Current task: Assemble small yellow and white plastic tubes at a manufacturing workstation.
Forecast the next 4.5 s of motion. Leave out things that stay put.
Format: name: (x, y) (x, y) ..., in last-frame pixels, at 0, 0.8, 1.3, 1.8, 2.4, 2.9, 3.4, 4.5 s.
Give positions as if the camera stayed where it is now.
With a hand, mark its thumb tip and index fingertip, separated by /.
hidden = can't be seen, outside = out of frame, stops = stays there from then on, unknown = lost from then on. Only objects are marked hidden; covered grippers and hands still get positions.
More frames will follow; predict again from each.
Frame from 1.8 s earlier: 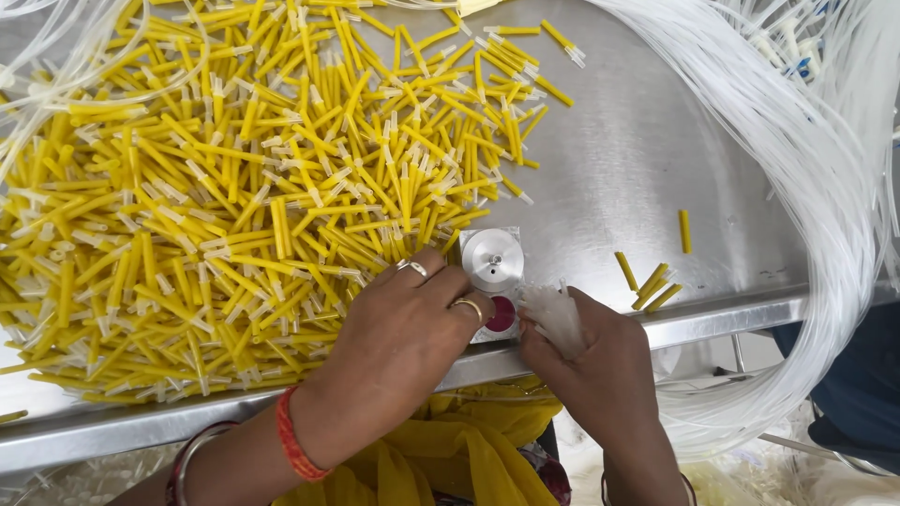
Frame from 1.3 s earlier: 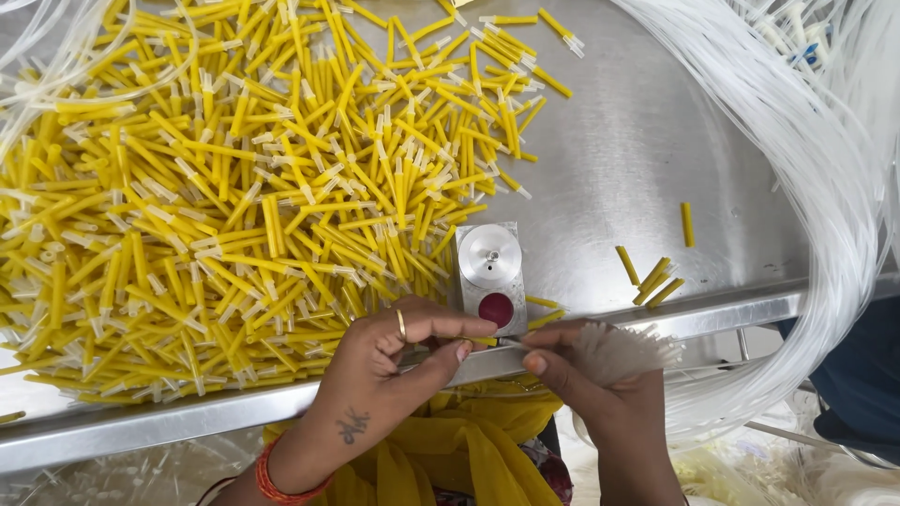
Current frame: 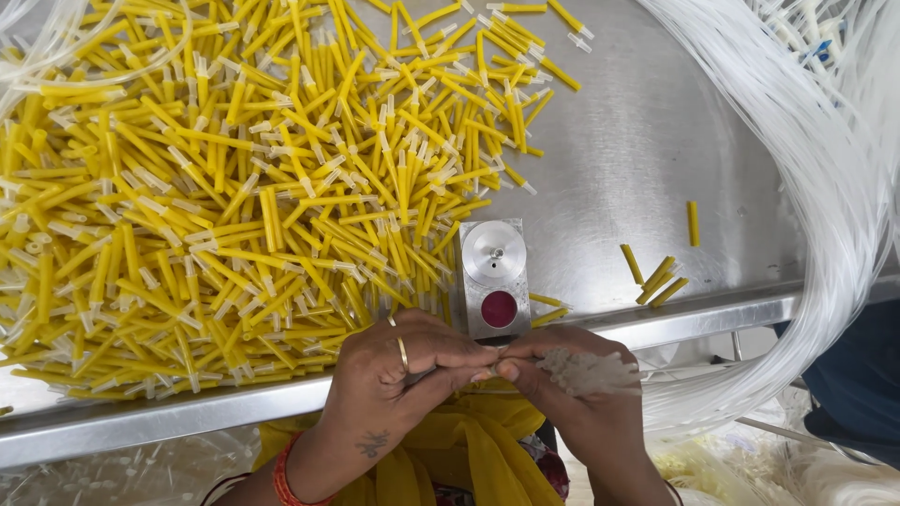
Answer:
bundle of long translucent white tubes: (591, 372) (612, 348) (617, 316) (611, 317) (548, 306) (618, 330) (612, 331) (583, 346)
short yellow tube with clear connector: hidden hidden hidden (452, 315) (457, 317) (461, 318) (467, 333) (487, 343)
left hand: (478, 373)/(483, 352) (451, 406)/(446, 396) (365, 302)/(377, 290) (438, 324)/(441, 306) (461, 308)/(466, 305) (471, 331)/(488, 313) (478, 346)/(492, 326) (477, 350)/(488, 329)
right hand: (507, 367)/(510, 355) (548, 336)/(542, 333) (562, 318)/(576, 308) (541, 318)/(547, 308) (522, 336)/(540, 310) (539, 338)/(545, 323) (530, 344)/(535, 336) (507, 351)/(510, 341)

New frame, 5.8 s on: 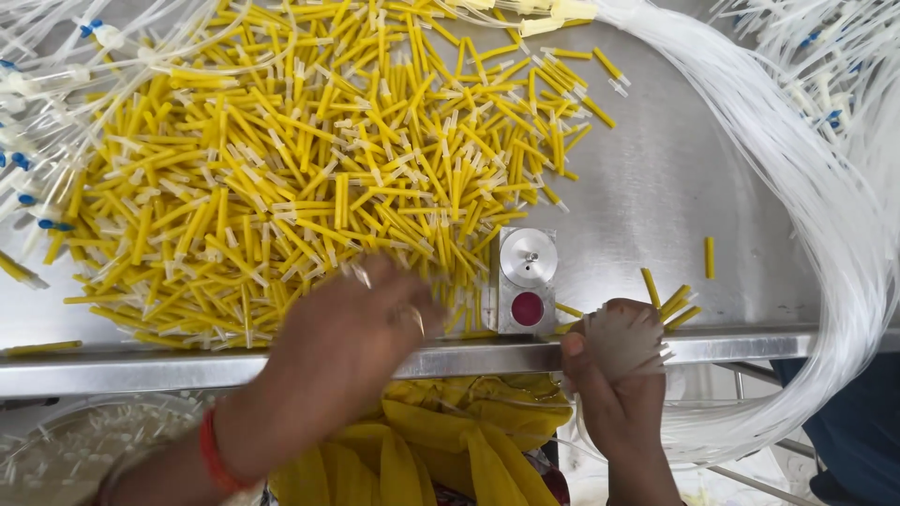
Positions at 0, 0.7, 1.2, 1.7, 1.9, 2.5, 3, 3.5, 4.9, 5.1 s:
bundle of long translucent white tubes: (624, 340) (640, 347) (636, 345) (610, 338) (653, 362) (643, 365) (627, 382) (625, 381) (621, 348) (603, 342)
short yellow tube with clear connector: hidden (448, 267) (536, 302) (525, 318) (513, 328) (527, 348) (534, 354) hidden hidden hidden
left hand: (412, 341)/(431, 320) (430, 283)/(445, 257) (528, 315)/(541, 289) (522, 328)/(525, 312) (514, 338)/(519, 320) (526, 362)/(539, 344) (524, 365)/(531, 345) (527, 370)/(528, 357) (517, 331)/(522, 318) (529, 336)/(530, 327)
right hand: (574, 338)/(593, 321) (572, 337)/(584, 331) (578, 341)/(582, 335) (564, 344)/(572, 338) (573, 358)/(579, 346) (562, 362)/(567, 355) (554, 369)/(557, 362) (558, 369)/(554, 360) (572, 352)/(576, 341) (566, 349)/(573, 337)

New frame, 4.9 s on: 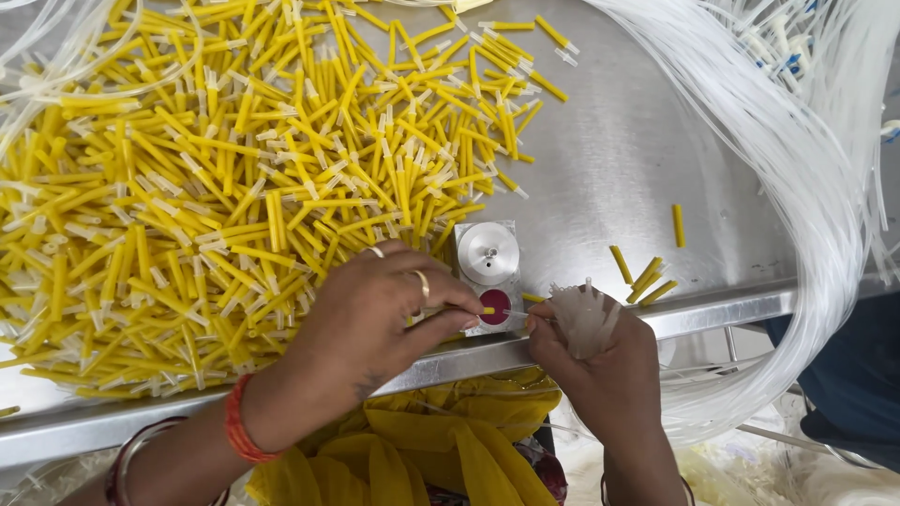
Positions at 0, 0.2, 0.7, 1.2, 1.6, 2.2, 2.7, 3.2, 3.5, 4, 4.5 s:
bundle of long translucent white tubes: (584, 318) (564, 314) (594, 317) (611, 335) (605, 337) (583, 352) (579, 356) (627, 323) (604, 314) (590, 318) (548, 307)
short yellow tube with clear connector: (482, 311) (491, 308) (492, 304) (488, 331) (494, 342) (492, 340) hidden hidden hidden hidden hidden
short yellow tube with clear connector: hidden hidden hidden hidden hidden hidden hidden hidden hidden (460, 276) (488, 305)
left hand: (468, 317)/(472, 303) (481, 320)/(482, 311) (476, 321)/(490, 305) (482, 342)/(494, 322) (480, 353)/(494, 330) (481, 355)/(488, 332) (485, 358)/(487, 339) (403, 453)/(399, 449) (412, 287)/(416, 280) (456, 293)/(471, 266) (487, 309)/(489, 302)
right hand: (535, 328)/(539, 316) (527, 326)/(535, 312) (537, 326)/(540, 315) (528, 342)/(533, 337) (526, 348)/(531, 343) (510, 350)/(514, 343) (507, 353)/(511, 346) (574, 315)/(578, 301) (550, 314)/(553, 315) (530, 322)/(535, 312) (518, 322)/(529, 305)

